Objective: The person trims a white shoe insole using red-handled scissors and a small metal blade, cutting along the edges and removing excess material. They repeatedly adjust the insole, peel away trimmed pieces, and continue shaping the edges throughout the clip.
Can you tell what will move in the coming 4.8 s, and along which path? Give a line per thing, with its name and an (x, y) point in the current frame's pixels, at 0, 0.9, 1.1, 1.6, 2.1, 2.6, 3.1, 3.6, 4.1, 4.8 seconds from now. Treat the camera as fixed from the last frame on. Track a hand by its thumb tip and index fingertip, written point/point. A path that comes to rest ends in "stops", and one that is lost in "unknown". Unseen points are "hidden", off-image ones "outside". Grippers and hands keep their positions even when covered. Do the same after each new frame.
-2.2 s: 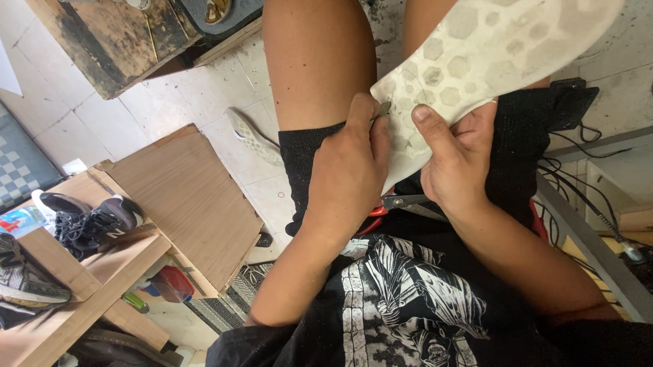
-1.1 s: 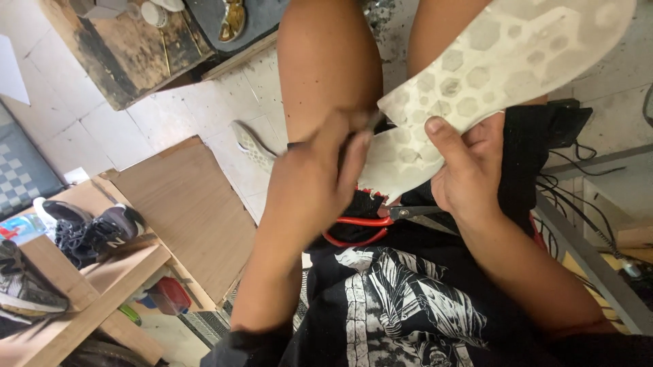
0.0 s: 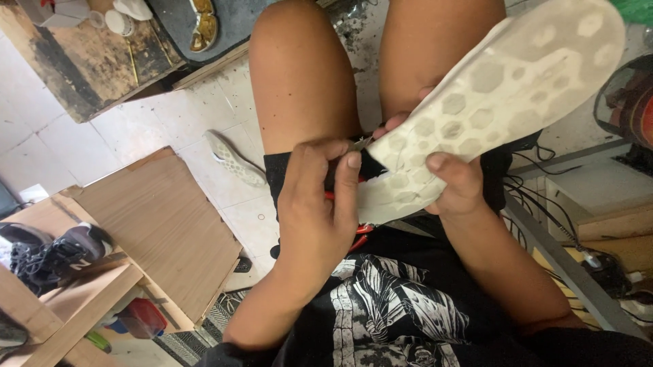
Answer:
white shoe insole: (485, 107) (472, 108) (467, 111) (460, 113) (453, 112) (449, 112) (447, 111) (464, 103) (462, 108) (459, 109)
small metal blade: (359, 145) (379, 142) (379, 142) (374, 149) (370, 155) (369, 159) (367, 165) (365, 188) (380, 147) (376, 141)
left hand: (352, 158)/(353, 151) (375, 161)/(370, 155) (375, 158)/(367, 157) (374, 164)/(368, 163) (370, 167)/(364, 170) (369, 171)/(364, 173) (368, 173)/(366, 172) (366, 200)/(364, 183) (370, 161)/(371, 145) (375, 155)/(361, 157)
right hand: (426, 159)/(420, 100) (408, 165)/(404, 107) (403, 162)/(405, 108) (399, 165)/(401, 109) (397, 163)/(405, 112) (396, 161)/(406, 114) (396, 160)/(405, 113) (415, 151)/(420, 100) (410, 160)/(412, 106) (403, 163)/(403, 110)

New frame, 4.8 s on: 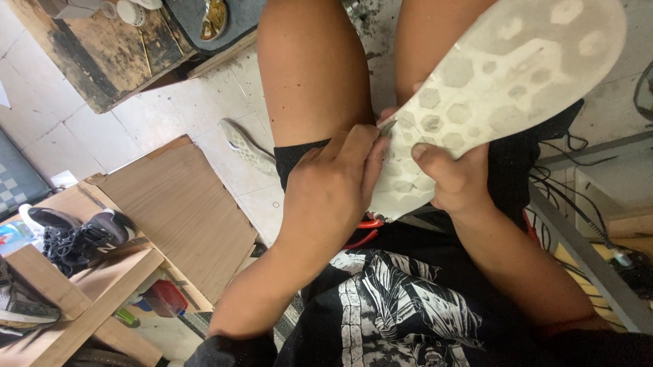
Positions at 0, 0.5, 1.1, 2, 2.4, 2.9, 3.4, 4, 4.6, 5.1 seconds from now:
white shoe insole: (482, 94) (471, 103) (462, 96) (460, 103) (483, 92) (478, 106) (473, 103) (464, 105) (462, 106) (499, 82)
small metal blade: (387, 128) (383, 138) (381, 147) (383, 147) (371, 179) (375, 150) (378, 142) (378, 136) (378, 148) (367, 185)
left hand: (385, 144)/(371, 146) (383, 154)/(370, 158) (382, 160)/(371, 164) (375, 152)/(373, 165) (368, 191)/(365, 183) (374, 165)/(372, 146) (374, 157)/(370, 150) (381, 156)/(371, 149) (381, 159)/(375, 158) (368, 197)/(358, 192)
right hand: (416, 153)/(419, 94) (409, 152)/(417, 107) (407, 147)/(418, 104) (407, 149)/(425, 96) (414, 139)/(427, 78) (415, 158)/(410, 97) (413, 158)/(411, 90) (406, 156)/(411, 101) (404, 150)/(402, 109) (430, 125)/(468, 54)

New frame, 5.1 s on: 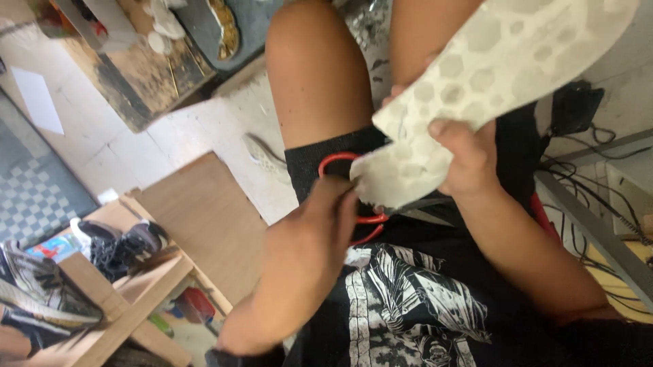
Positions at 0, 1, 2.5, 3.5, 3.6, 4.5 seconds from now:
white shoe insole: (469, 82) (349, 151) (322, 195) (414, 153) (400, 152) (382, 136)
small metal blade: (353, 186) (124, 189) (158, 162) (264, 200) (271, 217) (352, 196)
left hand: (354, 196)/(346, 193) (168, 195)/(154, 191) (224, 162)/(184, 164) (258, 215)/(255, 197) (272, 222)/(272, 206) (344, 219)/(342, 201)
right hand: (409, 127)/(439, 58) (344, 213)/(328, 188) (324, 175)/(327, 188) (409, 211)/(428, 185) (403, 201)/(417, 175) (393, 181)/(389, 166)

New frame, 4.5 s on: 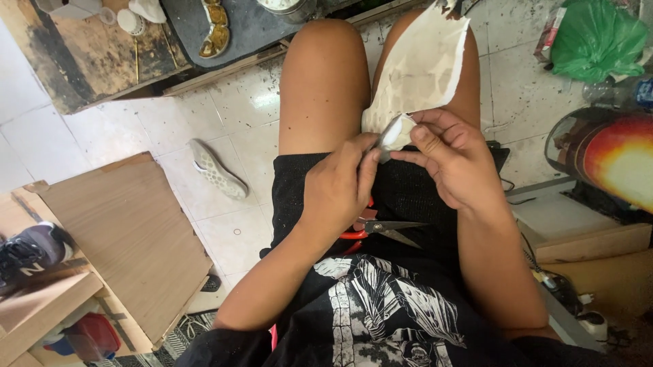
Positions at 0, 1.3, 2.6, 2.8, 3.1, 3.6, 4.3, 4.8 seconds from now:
white shoe insole: (413, 87) (428, 88) (425, 100) (436, 96) (433, 98) (431, 104) stops
small metal blade: (388, 133) (401, 140) (414, 141) (397, 146) (418, 142) (424, 142) (423, 149) (394, 152)
left hand: (376, 154)/(374, 138) (393, 142)/(393, 137) (405, 153)/(398, 149) (391, 162)/(381, 162) (408, 156)/(401, 156) (409, 155)/(407, 159) (407, 167)/(398, 167) (382, 175)/(377, 171)
right hand: (419, 128)/(409, 121) (421, 141)/(421, 130) (434, 144)/(434, 138) (444, 145)/(443, 140) (446, 145)/(442, 140) (443, 146)/(440, 141) (451, 145)/(446, 140) (453, 147)/(452, 138)

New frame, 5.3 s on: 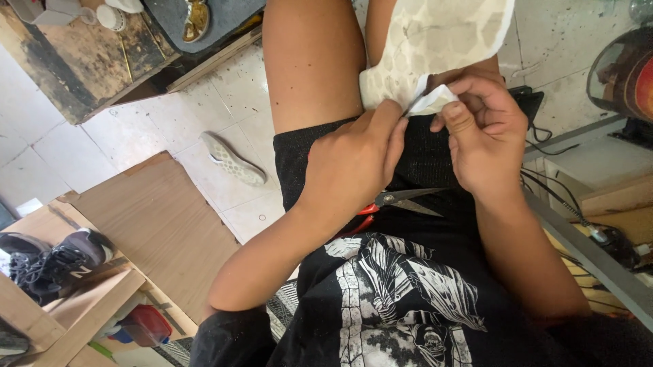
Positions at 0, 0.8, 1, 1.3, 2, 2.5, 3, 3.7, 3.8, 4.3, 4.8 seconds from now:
white shoe insole: (423, 53) (426, 60) (430, 59) (424, 70) (436, 76) (397, 127) (348, 163) (352, 153) (354, 153) (396, 122) (420, 109)
small metal blade: (410, 108) (416, 110) (414, 113) (410, 118) (229, 13) (319, 68) (252, 164) (261, 137) (265, 133) (312, 113) (361, 91)
left hand: (401, 123)/(390, 124) (386, 142)/(395, 132) (400, 127)/(408, 111) (384, 148)/(384, 150) (269, 15)/(266, 6) (355, 84)/(305, 47) (281, 161)/(241, 123) (288, 134)/(248, 101) (292, 134)/(249, 101) (233, 144)/(231, 140) (354, 121)/(352, 102)
right hand: (448, 103)/(450, 90) (450, 111)/(444, 98) (450, 118)/(446, 106) (453, 107)/(445, 101) (503, 109)/(486, 96) (442, 151)/(419, 118) (435, 162)/(428, 156) (424, 158)/(409, 149) (411, 171)/(400, 140) (433, 164)/(439, 90) (419, 125)/(442, 76)

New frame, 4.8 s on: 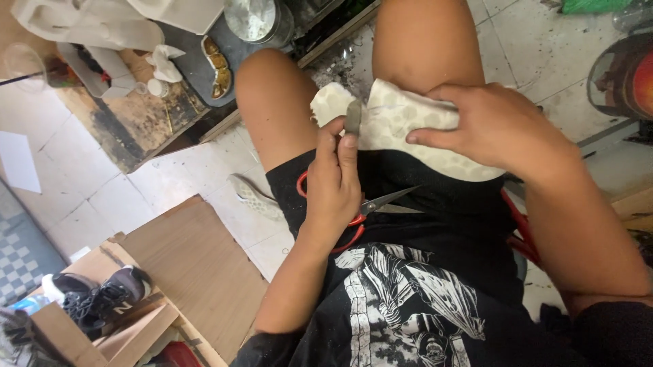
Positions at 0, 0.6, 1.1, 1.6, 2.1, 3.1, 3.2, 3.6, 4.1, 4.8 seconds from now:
white shoe insole: (408, 127) (389, 109) (389, 114) (389, 113) (382, 126) (375, 127) (377, 127) (378, 127) (386, 120) (401, 136)
small metal blade: (353, 117) (324, 103) (365, 101) (367, 104) (364, 112) (355, 123) (360, 121) (354, 117) (296, 151) (258, 180)
left hand: (348, 141)/(348, 127) (325, 132)/(327, 115) (364, 128)/(360, 117) (363, 132)/(361, 128) (361, 137)/(355, 138) (356, 149)/(349, 149) (358, 143)/(351, 142) (351, 128)/(346, 133) (290, 166)/(288, 148) (373, 145)/(377, 119)
right hand: (406, 140)/(426, 99) (386, 125)/(411, 88) (390, 132)/(414, 101) (388, 136)/(418, 106) (386, 148)/(408, 123) (377, 149)/(402, 128) (380, 149)/(402, 129) (381, 147)/(402, 120) (399, 143)/(427, 97) (409, 162)/(416, 117)

